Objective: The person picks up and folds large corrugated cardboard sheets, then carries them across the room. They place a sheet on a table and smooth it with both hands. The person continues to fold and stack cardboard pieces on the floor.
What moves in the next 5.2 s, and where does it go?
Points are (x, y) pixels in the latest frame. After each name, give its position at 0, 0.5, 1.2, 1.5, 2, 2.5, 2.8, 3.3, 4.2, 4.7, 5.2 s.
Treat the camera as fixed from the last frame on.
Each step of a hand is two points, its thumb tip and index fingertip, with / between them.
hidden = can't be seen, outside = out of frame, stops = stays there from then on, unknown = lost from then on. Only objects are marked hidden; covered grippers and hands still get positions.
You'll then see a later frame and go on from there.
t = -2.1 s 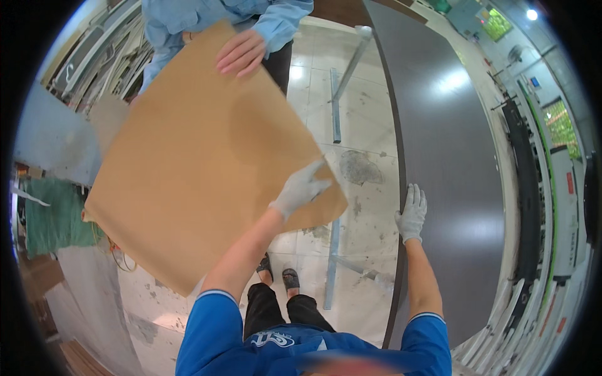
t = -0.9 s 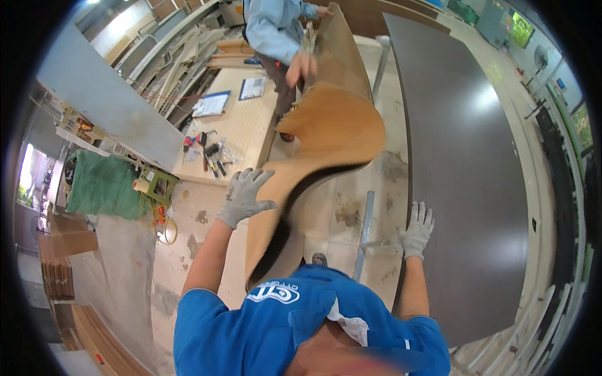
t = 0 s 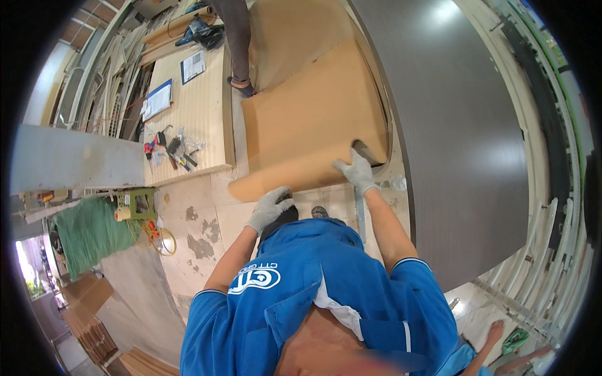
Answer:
large brown corrugated cardboard sheet: (301, 47) (271, 33) (266, 39) (291, 60) (295, 100) (298, 147) (279, 151) (279, 119) (222, 198) (202, 227) (199, 228)
large brown corrugated cardboard sheet: (310, 118) (280, 86) (269, 105) (265, 132) (261, 170) (220, 227) (205, 229) (231, 226) (193, 278) (190, 297) (184, 294)
left hand: (292, 200)/(289, 189) (275, 155)/(290, 133) (243, 184)/(240, 182) (269, 220)/(262, 216) (247, 212)/(238, 190) (205, 239)/(203, 232) (193, 238)/(189, 232) (243, 258)/(238, 254) (84, 254)/(85, 246) (188, 288)/(179, 265) (176, 274)/(177, 251)
right hand: (334, 162)/(342, 151) (233, 187)/(241, 175) (278, 152)/(277, 155) (267, 167)/(272, 155) (231, 257)/(224, 251) (265, 235)/(272, 225) (324, 235)/(330, 229) (253, 202)/(255, 201) (225, 290)/(222, 279) (226, 313)/(229, 301) (215, 325)/(212, 314)

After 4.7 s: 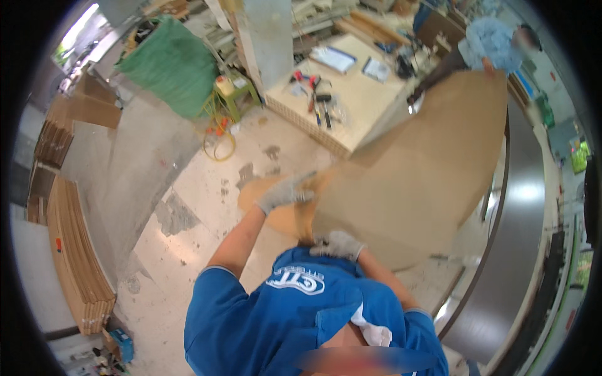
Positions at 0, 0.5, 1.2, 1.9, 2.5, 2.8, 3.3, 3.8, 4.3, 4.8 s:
large brown corrugated cardboard sheet: (414, 174) (433, 174) (481, 162) (461, 144) (499, 245) (532, 323) (496, 359) (484, 358) (495, 349) (509, 339)
large brown corrugated cardboard sheet: (282, 207) (294, 199) (442, 240) stops
left hand: (315, 197)/(314, 172) (328, 175)/(334, 162) (122, 57)/(95, 43) (121, 119)/(138, 111) (408, 332)/(398, 311) outside/(508, 367) outside outside outside (458, 375)/(465, 371)
right hand: (313, 253)/(315, 245) (314, 253)/(314, 241) (280, 203)/(294, 190) (413, 181)/(412, 176) (553, 297)/(561, 297) (445, 348)/(461, 326) outside outside outside outside/(470, 368)

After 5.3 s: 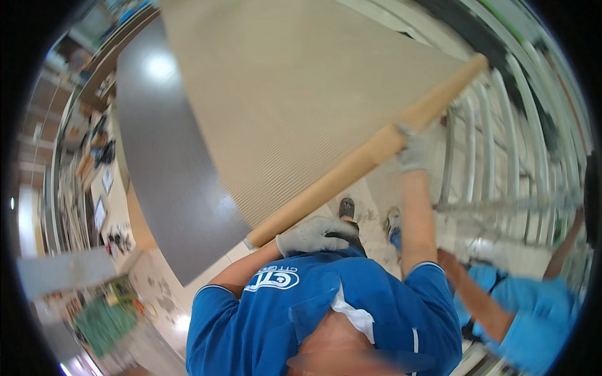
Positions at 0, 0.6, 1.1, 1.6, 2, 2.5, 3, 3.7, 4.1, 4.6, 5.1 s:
large brown corrugated cardboard sheet: (301, 94) (393, 55) (414, 55) (397, 72) (400, 81) (363, 91) (356, 89) (347, 92) (352, 102) (348, 93) (360, 92)
dark gray wood-grain door panel: (165, 141) (165, 141) (236, 107) (238, 94) (235, 100) (241, 113) (234, 120) (228, 123) (223, 124) stops
left hand: (343, 246)/(350, 228) (313, 191)/(323, 186) (304, 193)/(313, 186) (285, 162)/(296, 152) (286, 150)/(298, 139) (307, 144)/(320, 136) (313, 144)/(328, 135) (304, 154)/(320, 145) (331, 158)/(341, 160) (299, 212)/(312, 216) (311, 229)/(307, 225)
right hand: (399, 122)/(399, 119) (506, 51)/(501, 49) (509, 69)/(505, 63) (497, 73)/(495, 70) (475, 82)/(474, 77) (327, 224)/(323, 217) (318, 214)/(312, 206) (317, 208)/(314, 203) (320, 211)/(315, 203) (328, 200)/(320, 198) (344, 119)/(353, 113)

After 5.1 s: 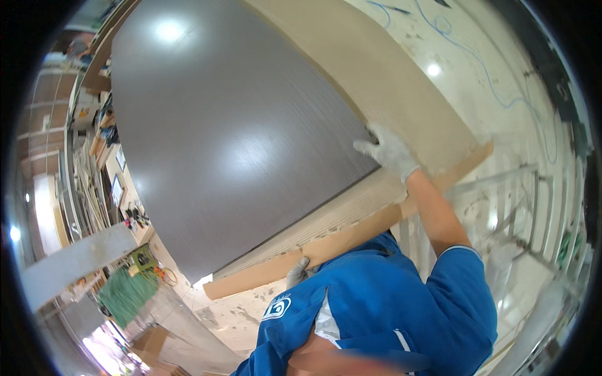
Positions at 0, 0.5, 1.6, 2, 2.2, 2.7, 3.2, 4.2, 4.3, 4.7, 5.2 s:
large brown corrugated cardboard sheet: (386, 89) (367, 82) (368, 79) (377, 77) (379, 77) (383, 76) (346, 48) (285, 158) (286, 162) (300, 168) (305, 181)
dark gray wood-grain door panel: (221, 113) (219, 100) (219, 102) (221, 107) (225, 111) (176, 118) stops
left hand: (308, 257)/(307, 246) (306, 262)/(303, 253) (315, 264)/(314, 255) (315, 263)/(314, 256) (314, 265)/(313, 258) (311, 263)/(305, 255) (283, 263)/(267, 248) (244, 250)/(236, 239) (242, 248)/(234, 237) (239, 247)/(233, 235) (184, 250)/(176, 241)
right hand: (356, 143)/(371, 126) (348, 143)/(364, 152) (358, 137)/(374, 141) (362, 130)/(375, 138) (361, 132)/(372, 140) (431, 196)/(412, 176) (412, 121)/(412, 115) (273, 225)/(269, 220) (277, 239)/(273, 232) (259, 243)/(266, 235) (258, 235)/(259, 223)

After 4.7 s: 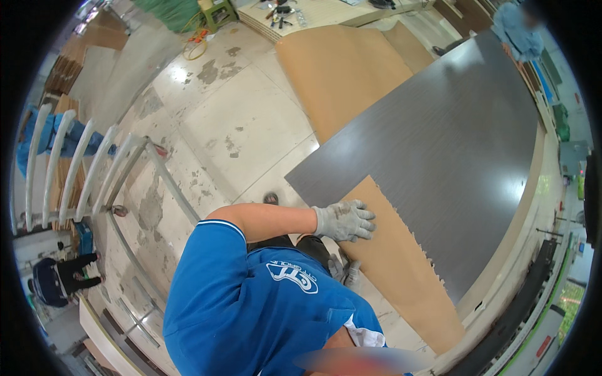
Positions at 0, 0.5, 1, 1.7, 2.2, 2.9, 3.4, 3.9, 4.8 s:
large brown corrugated cardboard sheet: (404, 268) (401, 279) (387, 294) (426, 293) (423, 221) (407, 147) stops
large brown corrugated cardboard sheet: (343, 70) (343, 70) (343, 70) (343, 70) (343, 70) (396, 62) (394, 63) (367, 76) (328, 72)
left hand: (355, 241)/(369, 235) (362, 183)/(378, 174) (356, 114)/(359, 113) (355, 53)/(354, 54) (418, 49)/(429, 43) (424, 64)/(431, 60) (421, 63)/(424, 62) (367, 77)/(368, 78) (280, 37)/(285, 52)
right hand: (359, 261)/(349, 249) (370, 261)/(367, 248) (356, 277)/(353, 270) (410, 229)/(391, 262) (463, 56)/(476, 61) (467, 54)/(484, 69) (467, 52)/(481, 64) (472, 59)/(482, 64) (280, 47)/(277, 53)

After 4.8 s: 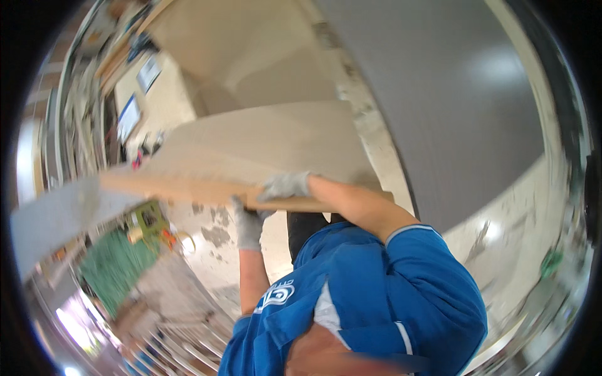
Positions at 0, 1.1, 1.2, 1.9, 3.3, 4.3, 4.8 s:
large brown corrugated cardboard sheet: (536, 85) (536, 85) (536, 85) (391, 74) (495, 155) (497, 146) (501, 146)
large brown corrugated cardboard sheet: (263, 122) (308, 185) (286, 201) (270, 190) (320, 186) (354, 240) (361, 227)
left hand: (236, 194)/(254, 187) (256, 269)/(266, 273) (248, 282)/(256, 284) (228, 303)/(230, 302) (373, 248)/(367, 244) (424, 251)/(418, 247) (447, 238)/(432, 241)
right hand: (257, 202)/(257, 200) (417, 200)/(414, 192) (411, 180)/(406, 174) (396, 117)/(389, 115) (492, 162)/(498, 158) (489, 151)/(478, 141) (490, 150)/(479, 139)

